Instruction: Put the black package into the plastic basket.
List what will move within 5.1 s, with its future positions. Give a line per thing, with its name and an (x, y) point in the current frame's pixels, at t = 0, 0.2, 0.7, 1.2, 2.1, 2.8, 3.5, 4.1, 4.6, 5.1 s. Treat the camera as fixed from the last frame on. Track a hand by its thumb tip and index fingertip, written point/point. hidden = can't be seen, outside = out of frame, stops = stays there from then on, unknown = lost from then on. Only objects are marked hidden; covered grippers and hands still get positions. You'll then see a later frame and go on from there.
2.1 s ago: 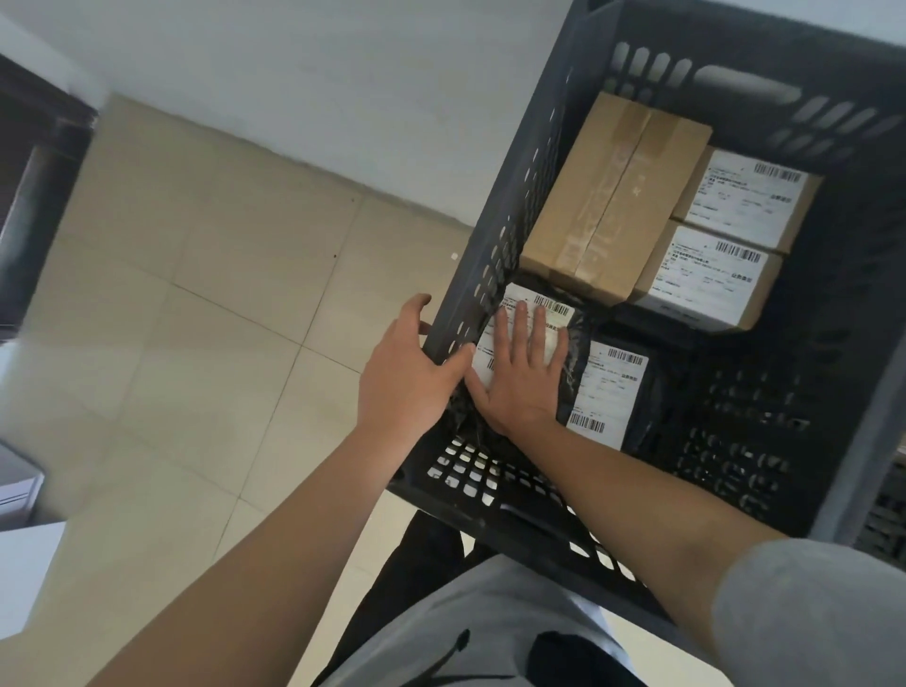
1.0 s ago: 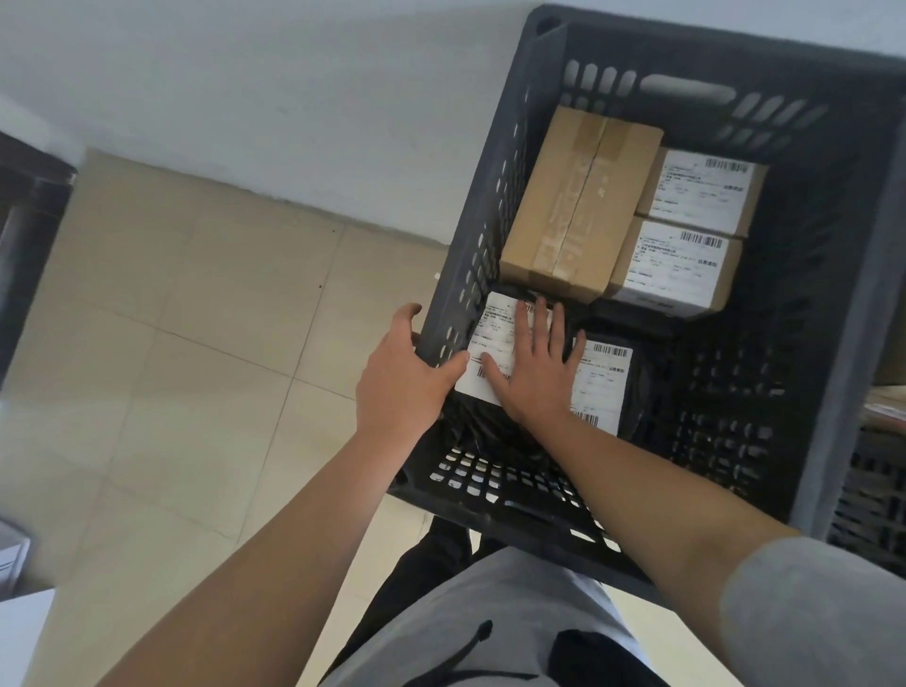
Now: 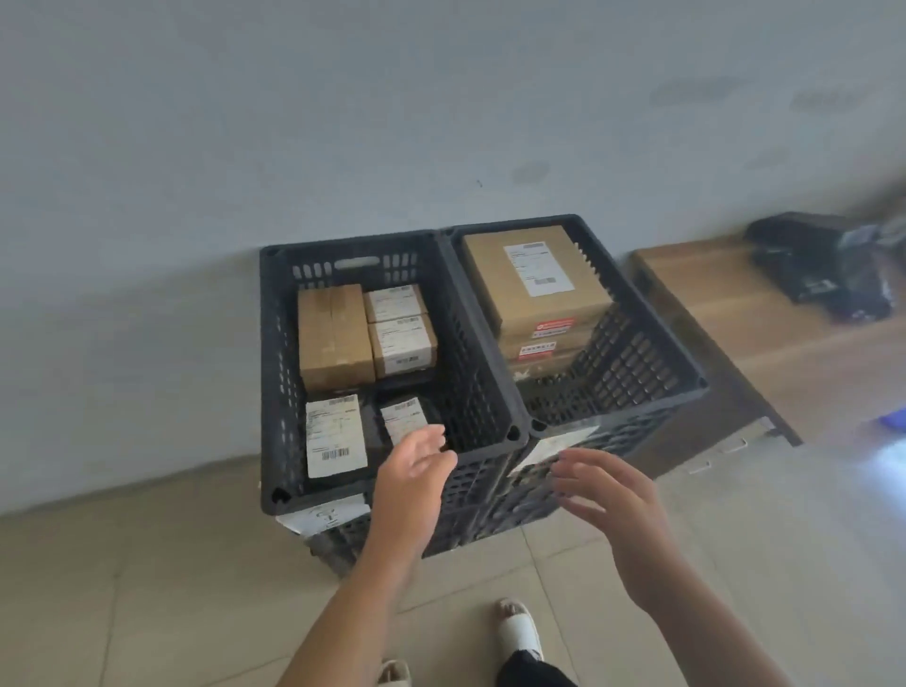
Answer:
black box with green corner and label: (796, 275) (796, 275) (796, 275) (796, 275) (796, 275) (797, 276) outside outside outside outside
left hand: (450, 447)/(448, 422) (580, 451)/(586, 431) (899, 485)/outside outside (859, 292)/(861, 286) (866, 314)/(853, 310) outside/(879, 254) outside outside outside
right hand: (572, 471)/(556, 462) (680, 472)/(663, 462) outside outside (842, 292)/(847, 279) (815, 305)/(817, 286) outside outside outside outside

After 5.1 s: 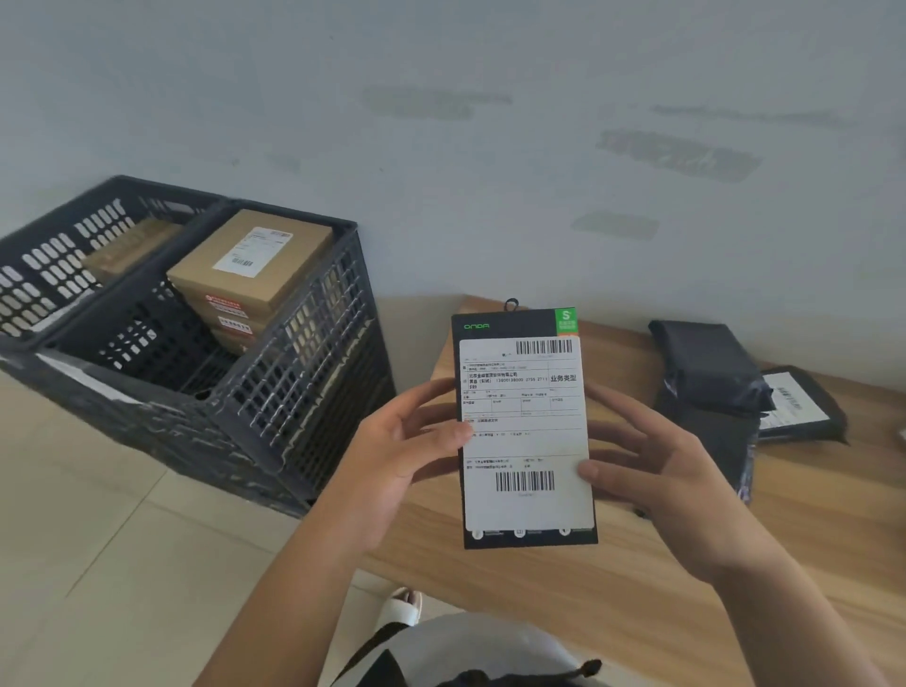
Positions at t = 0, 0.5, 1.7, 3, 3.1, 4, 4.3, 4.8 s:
black box with green corner and label: (525, 428) (569, 522) (82, 634) outside outside (131, 332) (136, 346) (137, 349)
left hand: (475, 426)/(471, 382) (526, 567)/(508, 507) outside outside outside (18, 264)/(27, 249) (17, 267)/(29, 258) (17, 268)/(31, 259)
right hand: (583, 469)/(582, 380) (646, 584)/(632, 482) (144, 652)/(67, 592) outside outside (91, 319)/(151, 325) (102, 336)/(157, 338) (102, 341)/(154, 343)

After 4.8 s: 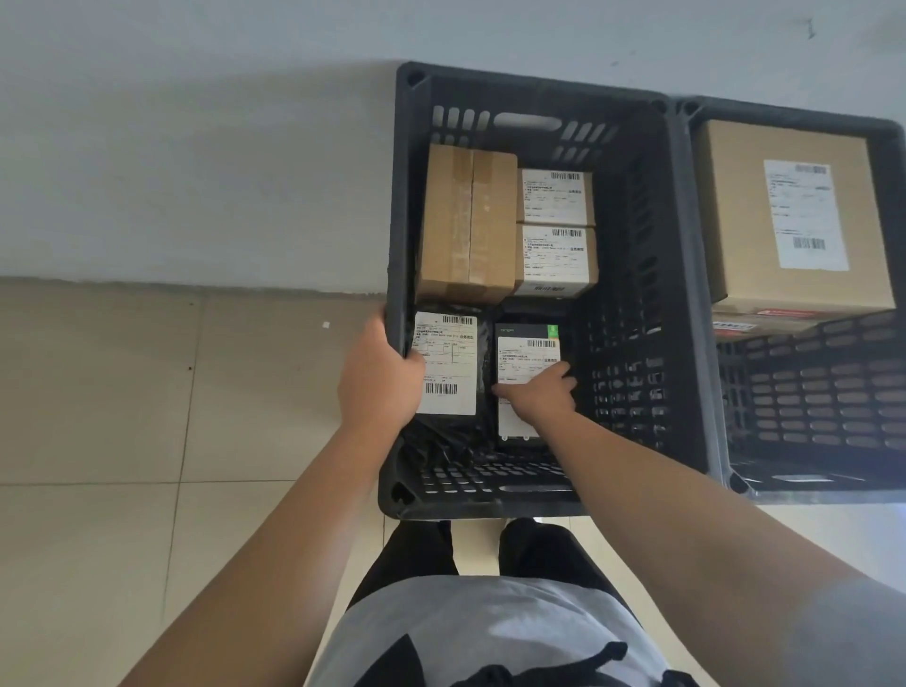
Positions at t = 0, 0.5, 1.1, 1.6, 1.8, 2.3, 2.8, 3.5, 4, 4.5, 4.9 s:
black box with green corner and label: (528, 380) (526, 380) (517, 356) (517, 356) hidden hidden hidden hidden hidden hidden hidden
left hand: (412, 343)/(397, 313) (416, 342)/(395, 310) (780, 401)/(772, 358) outside outside outside outside outside outside outside outside
right hand: (493, 388)/(559, 366) (501, 377)/(567, 358) (862, 467)/(851, 463) outside outside outside outside outside outside outside outside

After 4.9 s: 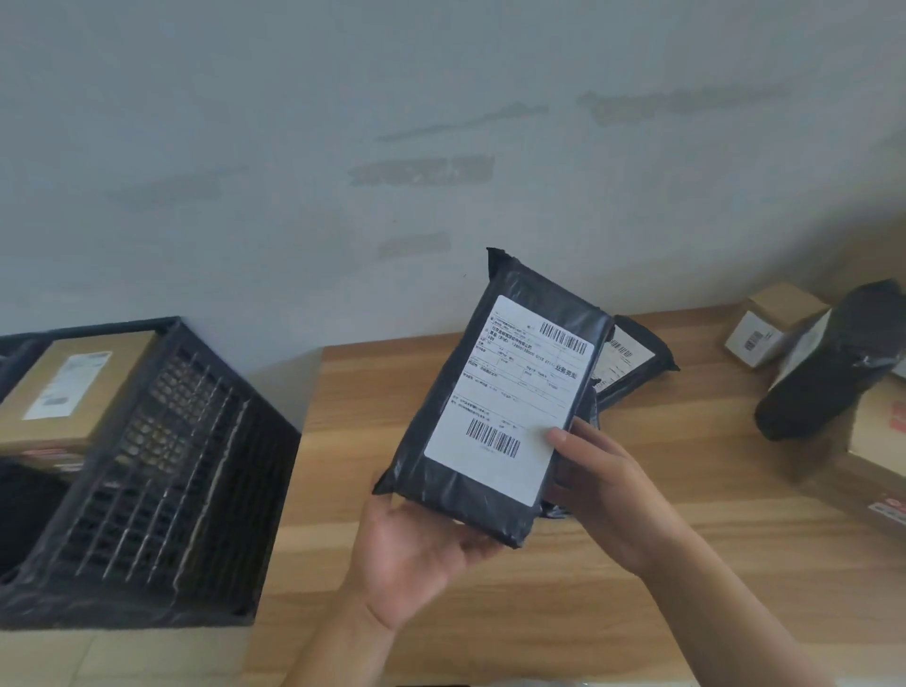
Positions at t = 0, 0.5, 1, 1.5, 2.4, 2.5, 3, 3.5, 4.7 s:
black plastic mailer with white label: (503, 399) (391, 405) (283, 528) (248, 559) (276, 600) (251, 640) outside outside outside
left hand: (432, 463)/(489, 454) (233, 460)/(286, 416) (119, 640)/(181, 527) (96, 666)/(161, 529) outside/(191, 608) outside/(155, 666) outside outside outside
right hand: (544, 433)/(522, 410) (391, 456)/(393, 402) (250, 616)/(284, 522) outside/(260, 553) (291, 670)/(291, 556) outside/(267, 587) outside outside outside

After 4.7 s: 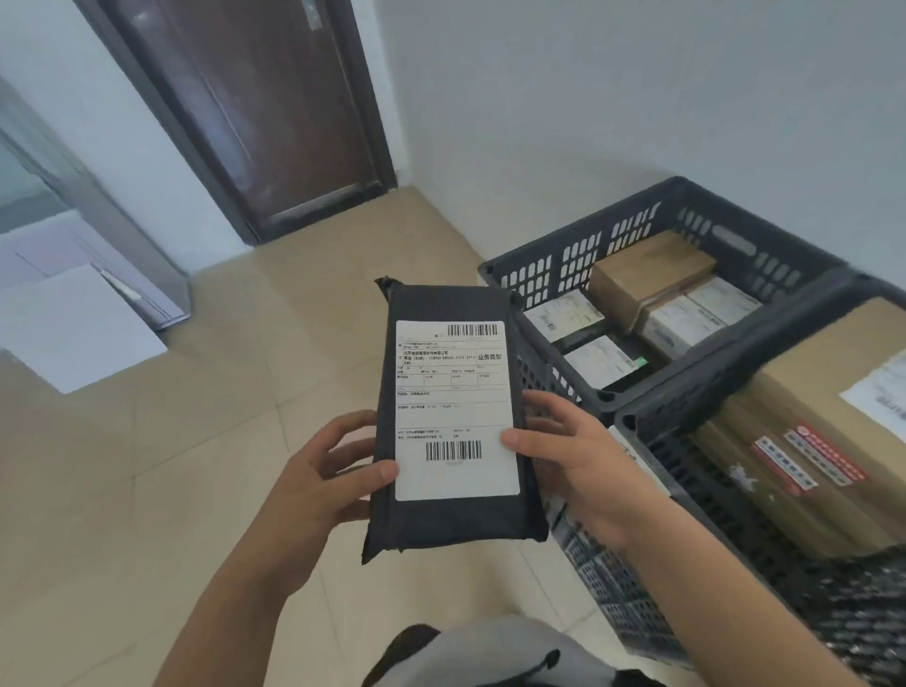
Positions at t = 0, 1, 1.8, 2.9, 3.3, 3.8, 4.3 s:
black plastic mailer with white label: (454, 415) (589, 259) (567, 293) (564, 300) stops
left hand: (391, 466)/(389, 421) (541, 208)/(550, 206) (519, 249)/(545, 237) (506, 261)/(523, 251) (493, 303)/(509, 292) (395, 459)/(401, 460) outside
right hand: (500, 435)/(503, 399) (602, 265)/(611, 280) (572, 302)/(588, 308) (593, 297)/(593, 287) (559, 335)/(565, 321) (391, 569)/(406, 548) outside

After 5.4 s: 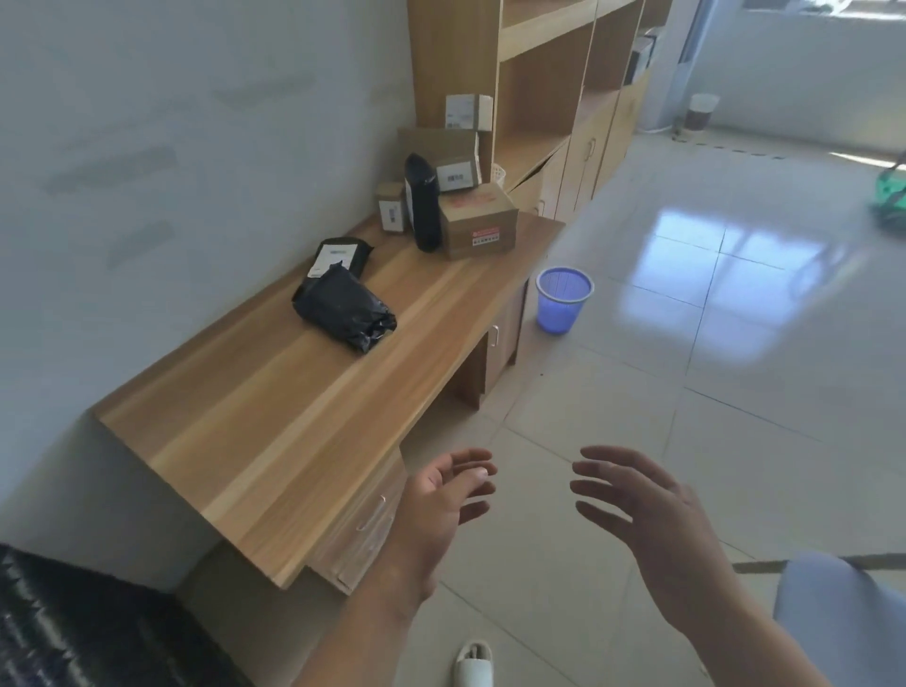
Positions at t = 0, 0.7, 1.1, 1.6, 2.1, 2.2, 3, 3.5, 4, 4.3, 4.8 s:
black plastic mailer with white label: (335, 262) (335, 262) (335, 262) (335, 262) (337, 258) (338, 256) (412, 200) (451, 181) (478, 128) (489, 129) (501, 142)
left hand: (478, 474)/(489, 461) (486, 296)/(492, 287) (487, 277)/(489, 270) (388, 249)/(361, 245) (356, 273)/(326, 270) (354, 271)/(327, 265) (387, 232)/(393, 177) (411, 194)/(425, 137) (500, 149)/(468, 149) (514, 154)/(481, 147) (527, 167)/(501, 156)
right hand: (600, 470)/(581, 460) (569, 264)/(558, 260) (543, 232)/(536, 224) (491, 199)/(484, 195) (457, 203)/(450, 200) (452, 203)/(447, 203) (417, 182)/(396, 178) (466, 181)/(449, 184) (500, 136)/(478, 137) (509, 136)/(487, 134) (521, 152)/(497, 151)

